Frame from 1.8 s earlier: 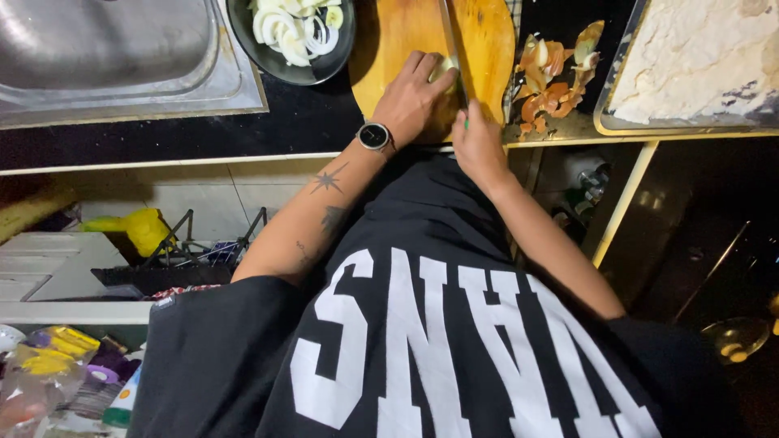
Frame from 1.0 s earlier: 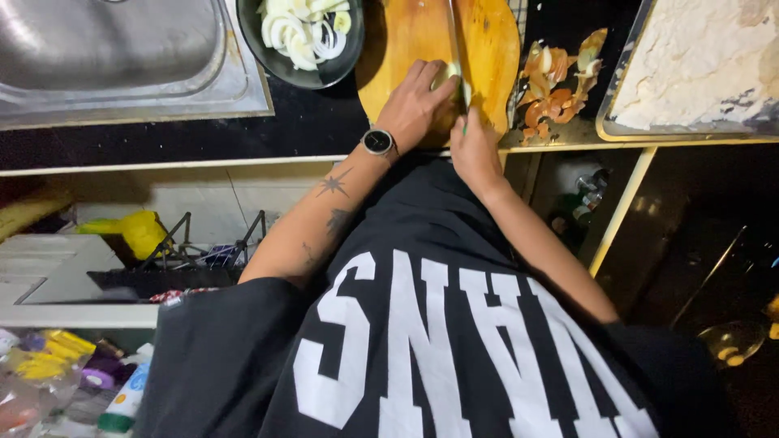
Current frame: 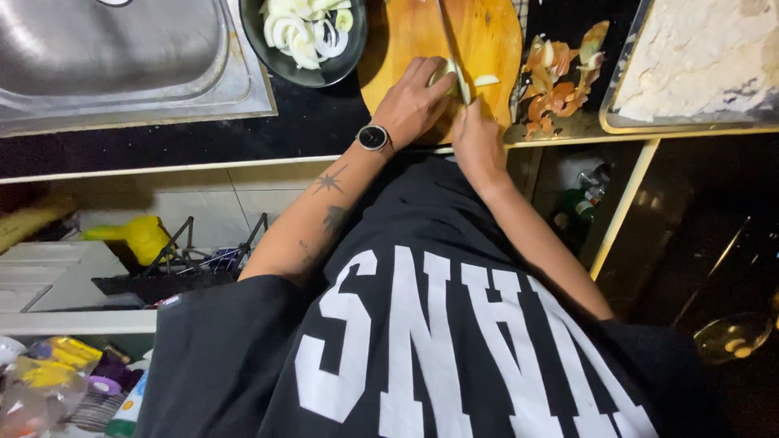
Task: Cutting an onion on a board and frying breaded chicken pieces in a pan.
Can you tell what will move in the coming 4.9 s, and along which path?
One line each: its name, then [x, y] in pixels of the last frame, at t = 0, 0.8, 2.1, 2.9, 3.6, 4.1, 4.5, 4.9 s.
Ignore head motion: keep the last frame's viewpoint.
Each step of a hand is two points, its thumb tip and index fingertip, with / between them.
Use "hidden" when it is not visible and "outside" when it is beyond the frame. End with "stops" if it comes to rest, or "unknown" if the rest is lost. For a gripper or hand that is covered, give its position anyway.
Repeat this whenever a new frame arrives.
left hand: [446, 94]/[451, 78] [447, 97]/[447, 82] [441, 100]/[445, 85] [440, 100]/[441, 85] [437, 103]/[437, 90] [438, 102]/[437, 91] [434, 102]/[439, 86] [442, 98]/[440, 69]
right hand: [463, 114]/[470, 107] [465, 116]/[471, 116] [453, 120]/[460, 117] [463, 113]/[468, 110] [453, 117]/[455, 118] [453, 113]/[459, 104] [448, 117]/[451, 115] [475, 110]/[484, 104]

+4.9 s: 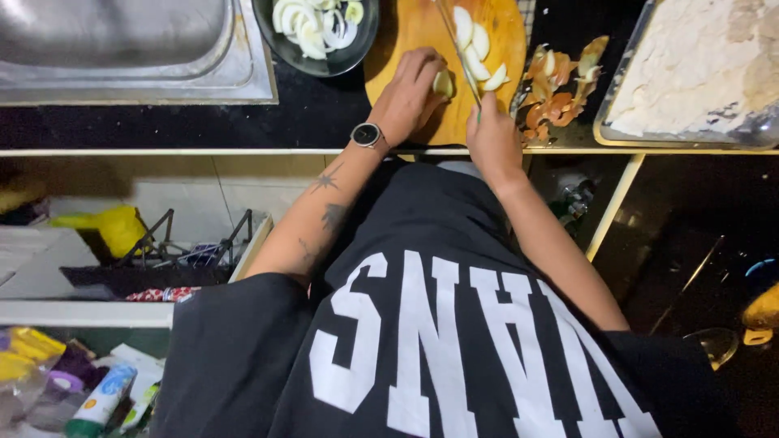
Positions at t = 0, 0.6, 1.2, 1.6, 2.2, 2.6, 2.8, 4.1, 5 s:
green-handled kitchen knife: [470, 79] [451, 94] [445, 100] [443, 101] [444, 103] [442, 99] [454, 103] [450, 102] [448, 112]
peeled onion half: [443, 83] [429, 105] [437, 103] [438, 107] [437, 103] [438, 106] [435, 109] hidden hidden
left hand: [445, 95]/[446, 66] [428, 109]/[429, 100] [434, 113]/[436, 104] [430, 113]/[433, 105] [430, 110]/[433, 104] [429, 109]/[431, 102] [428, 108]/[432, 99] [428, 106]/[430, 100] [432, 103]/[434, 96]
right hand: [475, 111]/[484, 106] [449, 126]/[458, 125] [447, 128]/[453, 129] [446, 134]/[450, 135] [444, 131]/[450, 129] [446, 133]/[453, 132] [456, 133]/[461, 134] [454, 135]/[460, 134] [448, 141]/[453, 138]

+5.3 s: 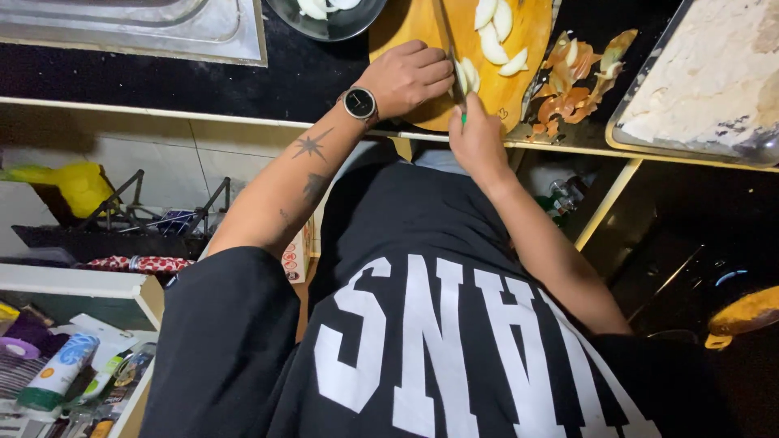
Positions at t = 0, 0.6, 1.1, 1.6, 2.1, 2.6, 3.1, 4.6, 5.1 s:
green-handled kitchen knife: [456, 83] [459, 81] [459, 83] [464, 80] [480, 78] [458, 85] [460, 88] [458, 84] [465, 102]
left hand: [444, 82]/[448, 73] [443, 82]/[447, 75] [442, 83]/[446, 73] [438, 85]/[443, 74] [440, 79]/[455, 61] [431, 83]/[440, 71] [434, 81]/[436, 73] [435, 76]/[440, 64] [432, 75]/[436, 61]
right hand: [457, 112]/[462, 108] [458, 110]/[464, 106] [458, 113]/[463, 105] [465, 111]/[471, 107] [475, 105]/[482, 103] [458, 115]/[465, 113] [460, 116]/[467, 114] [462, 113]/[463, 100] [468, 133]/[471, 128]

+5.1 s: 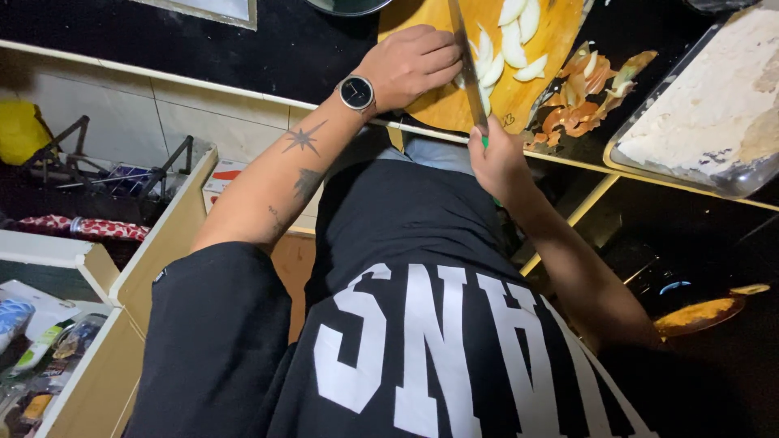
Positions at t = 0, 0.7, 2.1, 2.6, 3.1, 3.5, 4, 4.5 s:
green-handled kitchen knife: [476, 102] [472, 91] [577, 130] [598, 131] [611, 110] [595, 121] [586, 112] [589, 114]
bunch of onion slices: [506, 51] [506, 51] [506, 51] [487, 59] [497, 66] [481, 45] [457, 52] outside
left hand: [451, 71]/[458, 57] [453, 71]/[459, 58] outside [535, 21]/[517, 1] outside [489, 99]/[538, 77] [465, 77]/[470, 72] outside
right hand: [474, 136]/[478, 131] [473, 130]/[480, 127] [572, 176]/[602, 169] [574, 178]/[592, 182] [591, 153]/[610, 166] [576, 155]/[596, 159] [564, 151]/[583, 154] [570, 155]/[589, 161]

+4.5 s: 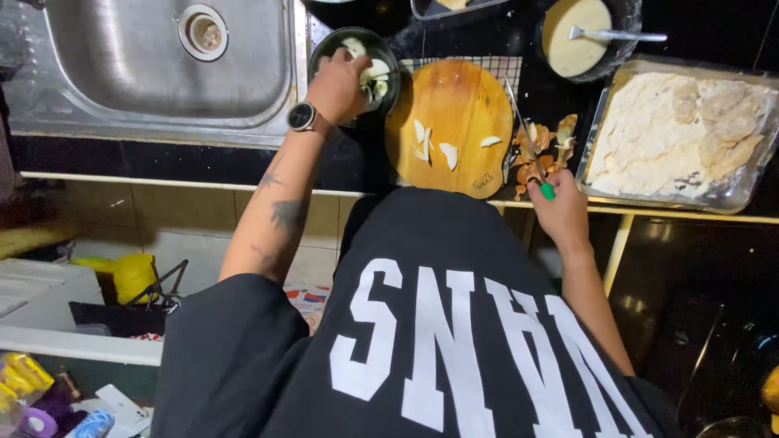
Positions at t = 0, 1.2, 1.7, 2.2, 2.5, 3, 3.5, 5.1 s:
green-handled kitchen knife: [534, 157] [463, 191] [445, 168] [504, 187] [507, 194] [503, 189] [489, 180] [456, 134]
left hand: [359, 94]/[368, 63] [453, 170]/[449, 134] [376, 104]/[365, 72] [428, 171]/[440, 162] [407, 173]/[419, 161] [399, 177]/[396, 178] [360, 88]/[365, 70] [240, 110]/[166, 43]
right hand: [533, 187]/[550, 189] [467, 204]/[464, 220] [445, 185]/[450, 206] [500, 212]/[499, 225] [504, 218]/[502, 231] [500, 214]/[498, 227] [486, 206]/[490, 219] [590, 73]/[590, 71]

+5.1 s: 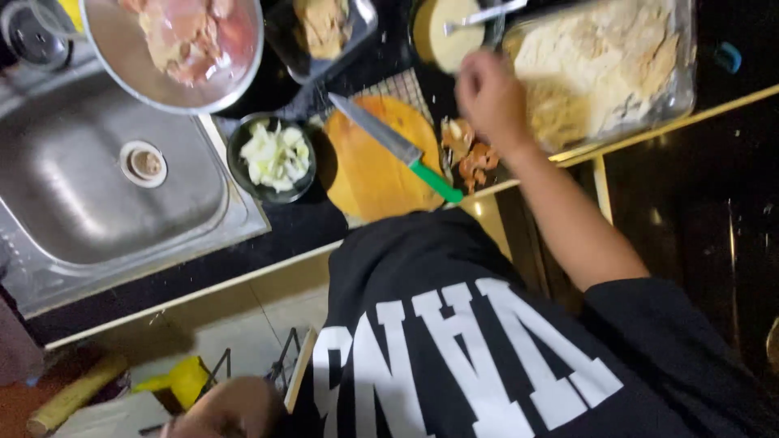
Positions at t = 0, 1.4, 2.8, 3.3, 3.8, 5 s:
pile of brown onion peels: [470, 153] [470, 153] [470, 153] [478, 169] [485, 183] hidden
open brown cardboard box: [487, 221] [487, 221] hidden [458, 215] [449, 223] [450, 218]
red plastic bag: hidden hidden hidden [448, 209] [439, 214] [428, 218]
left hand: [100, 315]/outside [383, 270]/[382, 268] [455, 206]/[451, 199] [457, 244]/[461, 247] [449, 253]/[456, 256] [455, 256]/[455, 254]
right hand: [467, 72]/[466, 70] [515, 232]/[516, 228] [562, 250]/[560, 245] unknown

